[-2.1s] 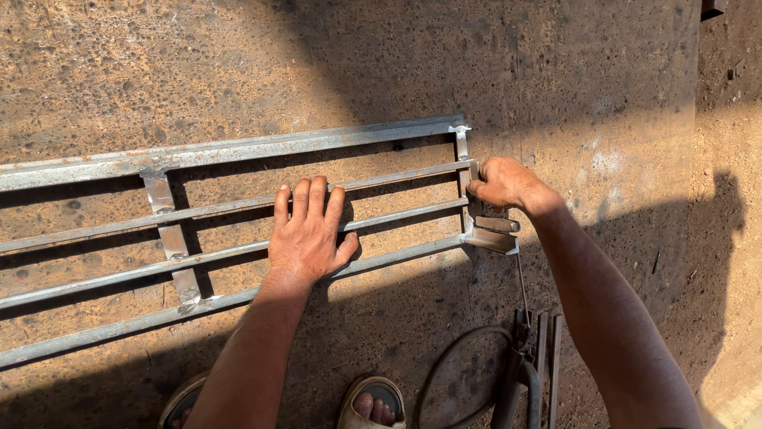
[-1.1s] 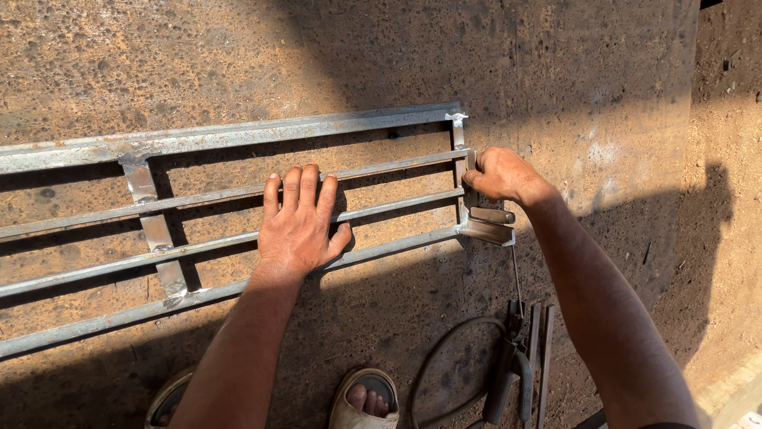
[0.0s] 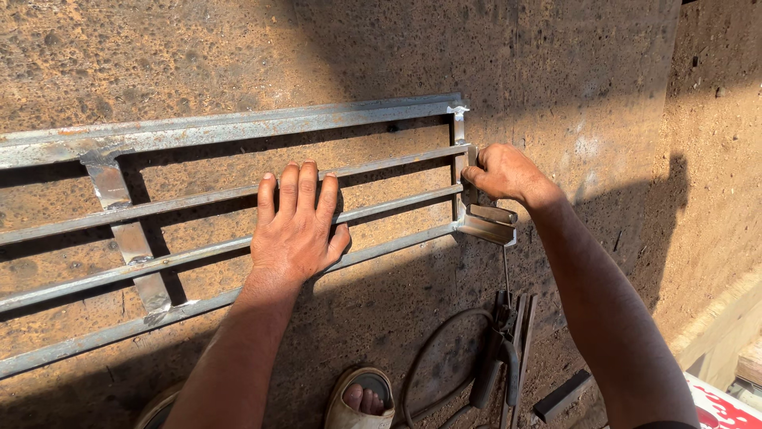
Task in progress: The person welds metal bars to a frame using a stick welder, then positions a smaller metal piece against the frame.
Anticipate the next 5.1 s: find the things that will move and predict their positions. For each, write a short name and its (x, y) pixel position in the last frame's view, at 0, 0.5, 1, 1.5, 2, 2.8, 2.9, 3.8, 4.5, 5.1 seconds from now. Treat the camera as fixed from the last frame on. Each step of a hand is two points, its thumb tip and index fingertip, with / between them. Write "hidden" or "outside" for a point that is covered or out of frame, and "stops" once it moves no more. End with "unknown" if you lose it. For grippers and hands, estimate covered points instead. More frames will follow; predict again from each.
L-shaped metal square: (477, 200) (494, 187) (506, 188) (495, 183) (475, 193) (478, 199) stops
right hand: (466, 170)/(477, 180) (489, 157)/(500, 167) (503, 158)/(514, 167) (491, 152)/(503, 156) (462, 162)/(476, 168) (468, 167)/(479, 176) stops

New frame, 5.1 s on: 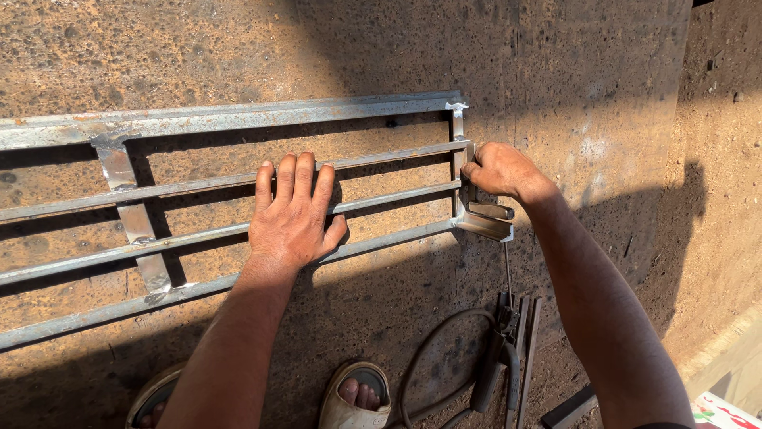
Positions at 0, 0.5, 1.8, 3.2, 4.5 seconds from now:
right hand: (466, 167)/(478, 174) (466, 167)/(479, 175) (467, 168)/(479, 177) (482, 156)/(494, 163) (468, 161)/(481, 169)

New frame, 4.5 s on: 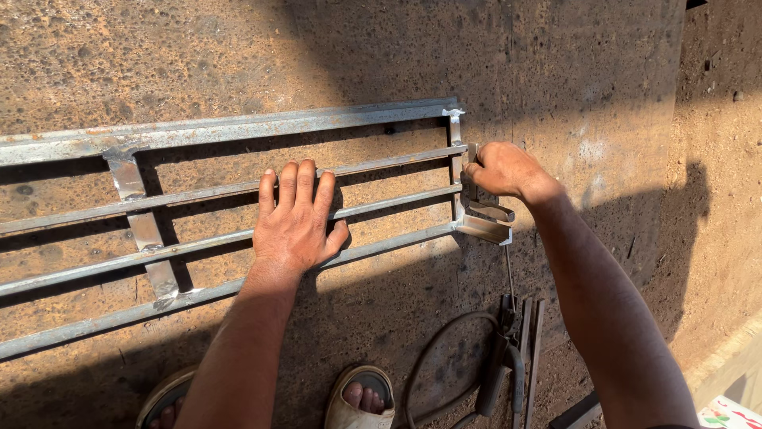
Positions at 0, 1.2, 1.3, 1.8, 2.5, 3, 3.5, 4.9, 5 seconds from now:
L-shaped metal square: (476, 199) (476, 202) (476, 202) (473, 201) (474, 202) (473, 202) (472, 202) (501, 335) (446, 371)
right hand: (467, 168)/(481, 175) (465, 171)/(477, 178) (465, 171)/(477, 177) (464, 172)/(477, 178) (464, 174)/(478, 181) (464, 174)/(478, 180) (462, 173)/(476, 179) (501, 301)/(498, 317) (444, 337)/(442, 348)

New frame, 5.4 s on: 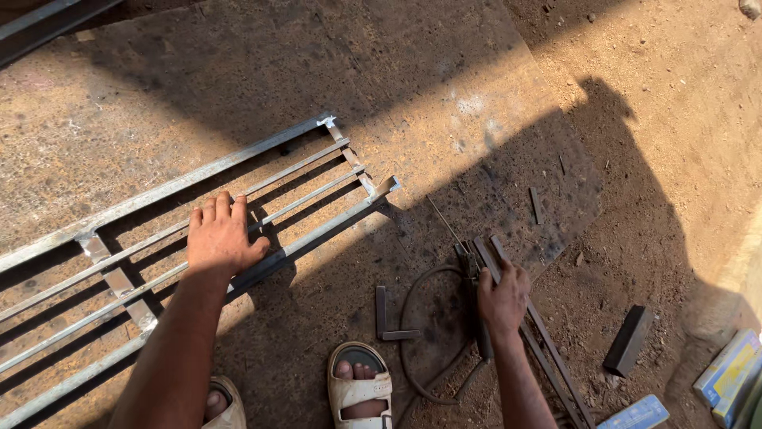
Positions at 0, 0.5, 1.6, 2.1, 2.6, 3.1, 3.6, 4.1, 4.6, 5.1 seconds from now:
L-shaped metal square: (385, 324) (385, 324) (385, 324) (366, 311) (376, 262) (369, 222) (339, 201) (343, 205) stops
welding electrode holder with rod: (477, 300) (466, 315) (448, 309) (472, 306) stops
left hand: (267, 243)/(237, 193) (265, 265)/(235, 221) (255, 247)/(220, 205) (291, 230)/(268, 192) (374, 277)/(381, 281) (364, 233)/(364, 223) (343, 206)/(335, 198) (344, 213)/(340, 200) stops
right hand: (486, 269)/(508, 261) (465, 297)/(473, 294) (418, 309)/(456, 291) (374, 334)/(379, 314) (395, 267)/(375, 272) (366, 249)/(381, 217) (342, 272)/(354, 250) stops

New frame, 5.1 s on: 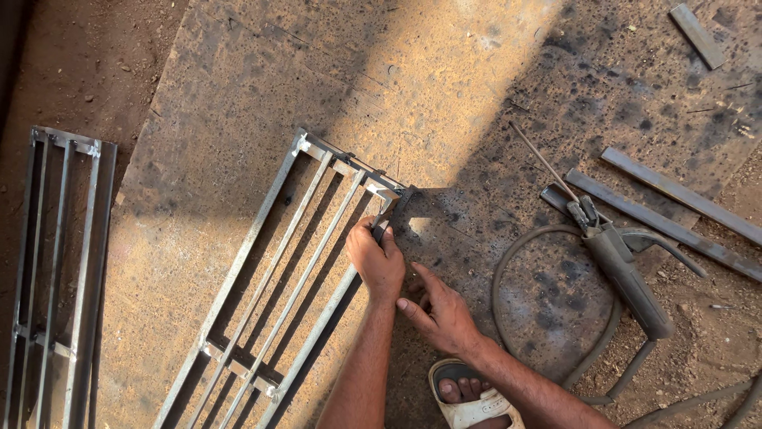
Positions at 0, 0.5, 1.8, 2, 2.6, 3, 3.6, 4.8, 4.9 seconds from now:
L-shaped metal square: (379, 229) (312, 246) (238, 317) (244, 322) (245, 324) (246, 328) (250, 325) stops
welding electrode holder with rod: (621, 273) (627, 275) (558, 393) (545, 374) (458, 372) (449, 356) (454, 373) (438, 377) (438, 377)
left hand: (389, 228)/(376, 222) (329, 256)/(322, 247) (222, 343)/(215, 331) (228, 348)/(223, 338) (224, 348)/(216, 337) (228, 353)/(224, 337) (231, 351)/(226, 339) stops
right hand: (401, 303)/(417, 262) (559, 236)/(619, 202) (605, 426)/(566, 344) (496, 378)/(517, 322) (429, 349)/(448, 296) (424, 333)/(441, 292) (423, 352)/(445, 299) (409, 357)/(437, 302) (411, 356)/(439, 302)

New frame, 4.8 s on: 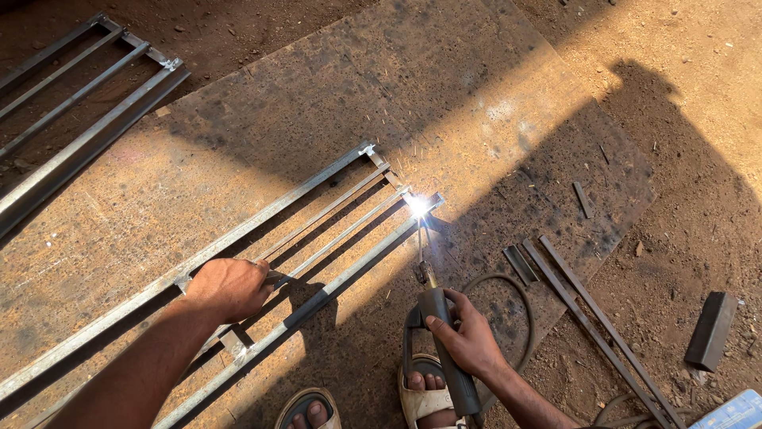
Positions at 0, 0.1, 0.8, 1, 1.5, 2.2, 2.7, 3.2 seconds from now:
L-shaped metal square: (276, 278) (276, 278) (277, 277) (274, 277) (277, 277) (278, 279) (251, 252) (216, 286)
welding electrode holder with rod: (444, 340) (444, 340) (444, 337) (443, 339) (443, 337) (443, 335) (508, 268) (488, 235)
left hand: (270, 289)/(252, 281) (270, 288)/(252, 279) (270, 287)/(252, 279) (268, 286)/(252, 278) (271, 287)/(254, 280) (275, 287)/(260, 274) (254, 260)/(232, 257) (225, 311)/(200, 309)
right hand: (431, 318)/(449, 290) (432, 319)/(450, 291) (430, 318)/(451, 291) (428, 321)/(444, 286) (428, 319)/(446, 290) (432, 315)/(441, 288) (501, 252)/(520, 225) (508, 232)/(513, 219)

